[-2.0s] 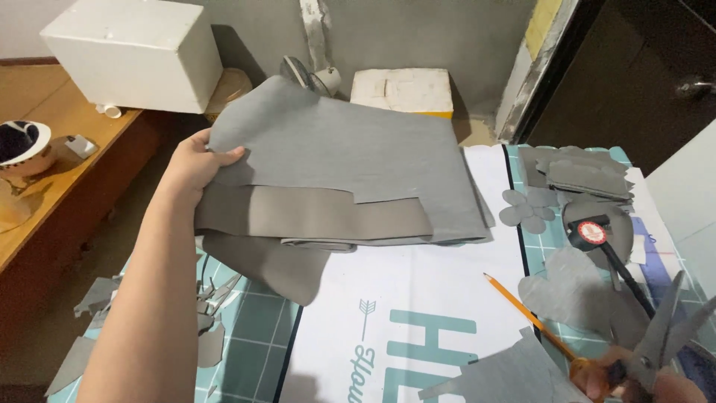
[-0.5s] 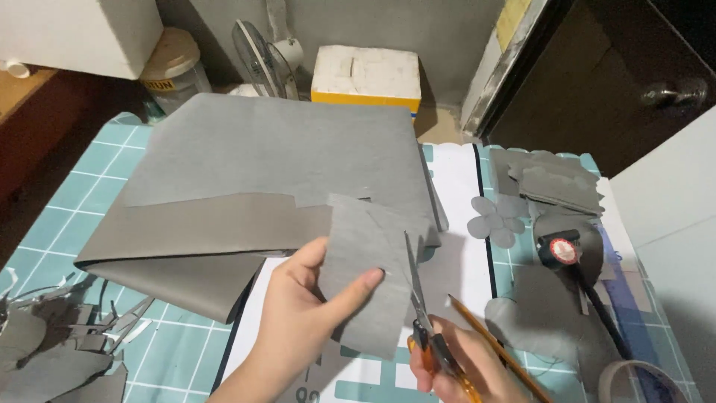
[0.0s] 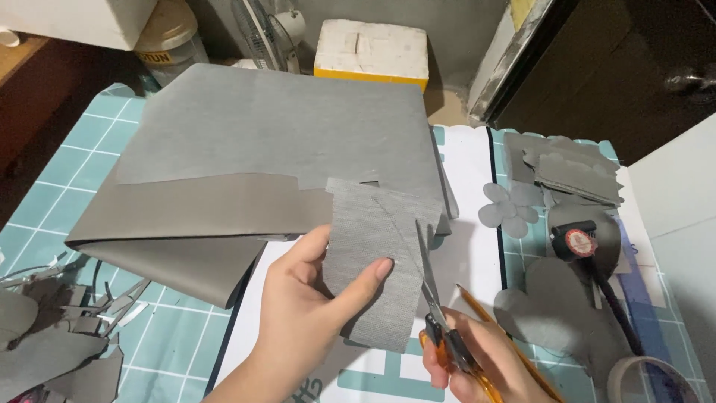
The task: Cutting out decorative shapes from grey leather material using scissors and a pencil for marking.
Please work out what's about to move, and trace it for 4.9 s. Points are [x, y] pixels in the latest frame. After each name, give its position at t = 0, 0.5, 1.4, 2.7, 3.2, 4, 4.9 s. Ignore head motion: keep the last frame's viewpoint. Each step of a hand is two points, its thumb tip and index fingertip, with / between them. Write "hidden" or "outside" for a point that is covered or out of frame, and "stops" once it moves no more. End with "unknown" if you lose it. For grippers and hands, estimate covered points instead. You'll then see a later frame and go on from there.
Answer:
small grey leather piece: [376, 263] [379, 267] [372, 262] [386, 275] [379, 277] [390, 296] [394, 307]
left hand: [384, 266]/[375, 245] [384, 267]/[364, 264] [370, 255]/[335, 284] [381, 264]/[380, 253] [378, 261]/[376, 254] [394, 281]/[393, 269] [403, 299]/[404, 290]
right hand: [439, 337]/[428, 360] [453, 356]/[424, 336] [442, 314]/[436, 361] [436, 338]/[422, 348] [437, 343]/[437, 357] [453, 329]/[439, 343] [459, 350]/[447, 357]

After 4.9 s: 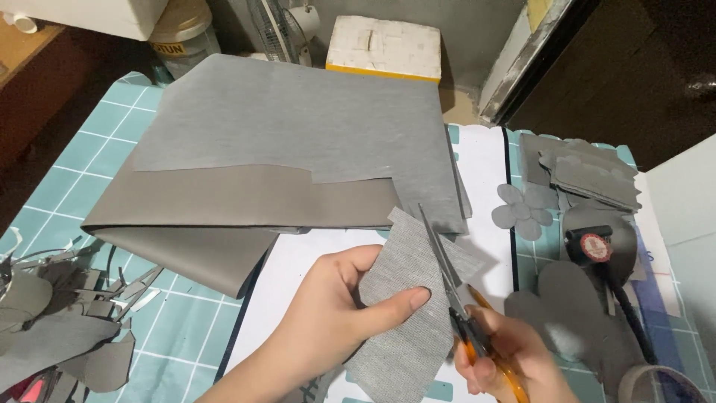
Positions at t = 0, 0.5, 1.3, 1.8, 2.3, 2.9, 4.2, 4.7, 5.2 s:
orange-handled scissors: [460, 311] [462, 304] [508, 300] [484, 292] [484, 291] [483, 289] [443, 301] [436, 319] [548, 273]
small grey leather piece: [405, 305] [406, 298] [465, 231] [428, 247] [431, 247] [429, 247] [342, 187] [342, 182] [420, 248]
left hand: [423, 295]/[423, 286] [419, 285]/[413, 283] [441, 293]/[458, 299] [426, 284]/[430, 279] [440, 292]/[442, 288] [433, 281]/[434, 282] [346, 211]/[331, 184] [359, 217]/[324, 173] [413, 266]/[410, 239]
right hand: [475, 350]/[459, 356] [476, 330]/[456, 327] [526, 365]/[484, 372] [490, 339]/[459, 342] [488, 333]/[462, 345] [484, 323]/[461, 347] [446, 323]/[446, 366] [442, 353]/[455, 377] [480, 300]/[500, 303]

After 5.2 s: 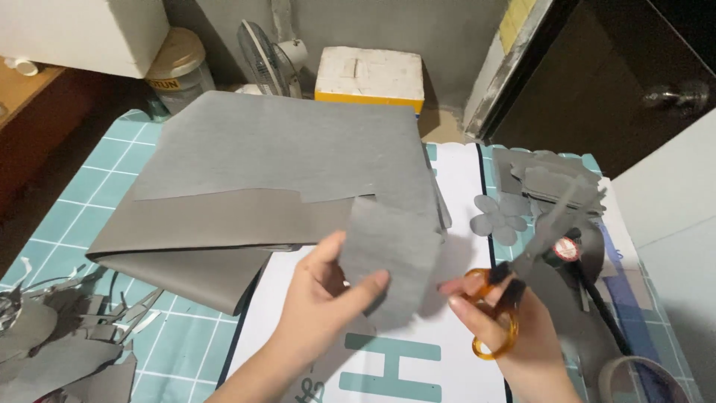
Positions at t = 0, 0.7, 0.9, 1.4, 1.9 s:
orange-handled scissors: [516, 275] [542, 279] [523, 281] [532, 279] [491, 285]
small grey leather piece: [392, 257] [424, 290] [411, 293] [413, 280] [381, 280]
left hand: [385, 273]/[382, 250] [422, 312]/[425, 290] [416, 308]/[412, 305] [419, 300]/[423, 275] [396, 279]/[394, 257]
right hand: [458, 305]/[476, 307] [470, 307]/[486, 301] [461, 309]/[480, 303] [457, 307]/[479, 307] [466, 320]/[481, 316]

